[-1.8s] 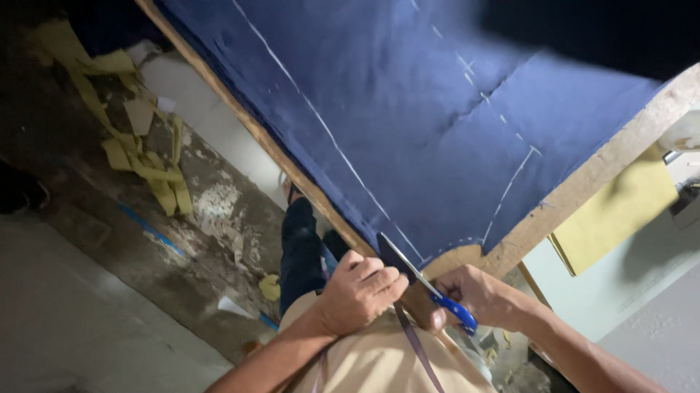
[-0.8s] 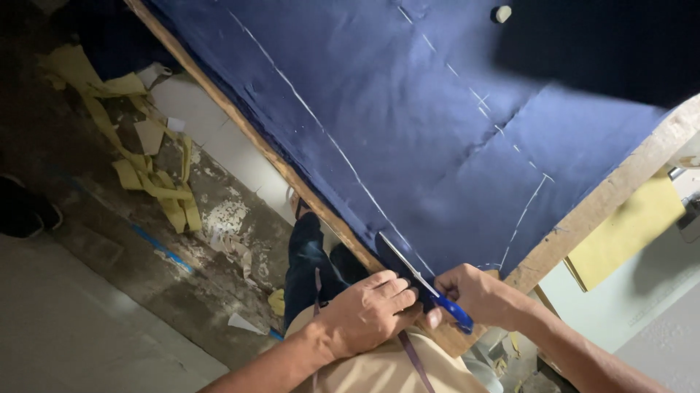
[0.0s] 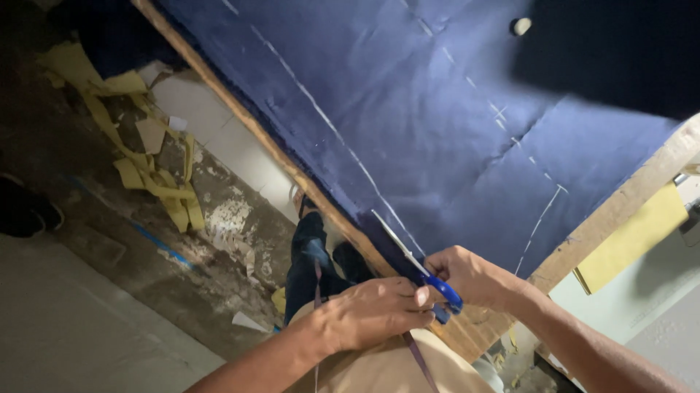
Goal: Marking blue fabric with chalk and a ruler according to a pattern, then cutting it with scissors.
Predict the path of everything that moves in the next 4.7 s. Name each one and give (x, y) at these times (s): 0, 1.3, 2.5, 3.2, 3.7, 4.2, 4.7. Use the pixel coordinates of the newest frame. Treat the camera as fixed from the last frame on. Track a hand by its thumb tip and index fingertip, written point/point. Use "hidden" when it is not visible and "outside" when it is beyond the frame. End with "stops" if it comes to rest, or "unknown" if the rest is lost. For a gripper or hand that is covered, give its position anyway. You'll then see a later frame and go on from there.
blue-handled scissors: (422, 270) (393, 228) (374, 198) (360, 184) (346, 164) (334, 148) (322, 130)
left hand: (410, 320)/(425, 315) (408, 322)/(413, 327) (349, 259)/(355, 214) (333, 261)/(352, 211) (325, 255)/(344, 215) (313, 235)/(347, 213) (300, 225)/(348, 207)
right hand: (408, 298)/(441, 292) (377, 258)/(410, 253) (361, 226)/(385, 234) (352, 214)/(374, 214) (334, 193)/(360, 192) (323, 177)/(347, 180) (310, 161)/(337, 161)

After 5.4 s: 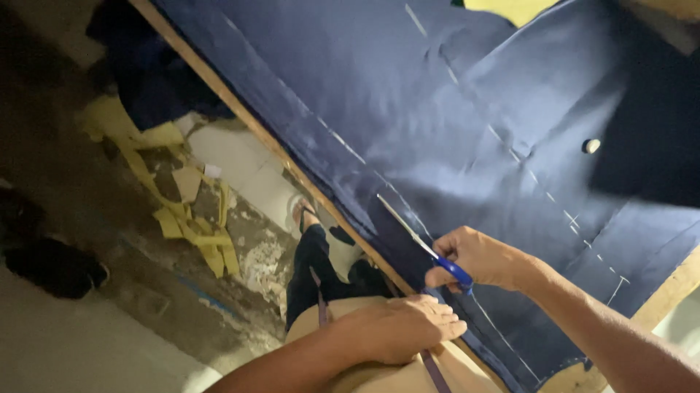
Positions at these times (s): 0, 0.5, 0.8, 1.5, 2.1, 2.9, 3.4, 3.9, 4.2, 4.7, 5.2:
blue-handled scissors: (430, 252) (428, 246) (428, 241) (408, 222) (396, 207) (374, 187) (358, 173) (333, 148) (323, 139) (305, 122) (287, 107)
left hand: (426, 340)/(446, 342) (403, 298)/(412, 277) (397, 307)/(409, 267) (391, 313)/(404, 262) (378, 285)/(402, 266) (349, 248)/(360, 214) (347, 256)/(357, 215) (337, 238)/(358, 213) (332, 241)/(358, 220) (341, 245)/(356, 231) (315, 230)/(314, 229)
right hand: (430, 284)/(454, 276) (426, 277)/(439, 277) (427, 269)/(441, 271) (407, 259)/(427, 250) (392, 242)/(420, 231) (378, 224)/(394, 211) (356, 209)/(373, 203) (334, 183)/(352, 178) (320, 176)/(344, 164) (298, 157)/(323, 144) (283, 141)/(304, 134)

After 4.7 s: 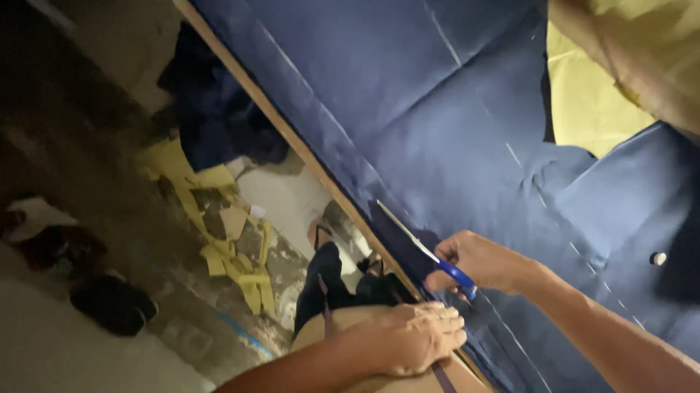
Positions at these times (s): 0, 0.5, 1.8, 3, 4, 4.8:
blue-handled scissors: (431, 255) (419, 244) (396, 209) (346, 146) (311, 105) (272, 65)
left hand: (451, 358)/(460, 342) (439, 352)/(439, 353) (387, 304)/(403, 265) (375, 270)/(398, 268) (376, 272)/(379, 277) (374, 273)/(383, 279)
right hand: (425, 286)/(451, 281) (413, 272)/(437, 272) (389, 239)/(416, 233) (337, 177)/(362, 172) (294, 135)/(330, 131) (254, 93)/(291, 90)

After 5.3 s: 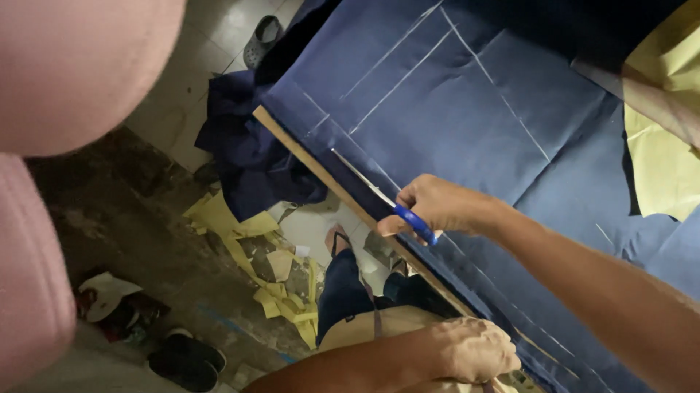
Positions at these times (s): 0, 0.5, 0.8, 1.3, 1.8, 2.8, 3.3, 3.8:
blue-handled scissors: (389, 202) (373, 190) (364, 180) (448, 312) (455, 348) (256, 182) (257, 178) (259, 191)
left hand: (492, 373)/(496, 371) (483, 367)/(499, 369) (481, 366)/(494, 371) (443, 326)/(437, 263) (522, 299)/(544, 249) (289, 115)/(292, 113) (288, 123)/(294, 115) (289, 113)/(294, 118)
right hand: (377, 231)/(416, 224) (367, 220)/(390, 219) (348, 209)/(388, 204) (431, 353)/(443, 341) outside/(404, 353) (222, 193)/(221, 201) (232, 182)/(219, 196) (226, 206)/(222, 211)

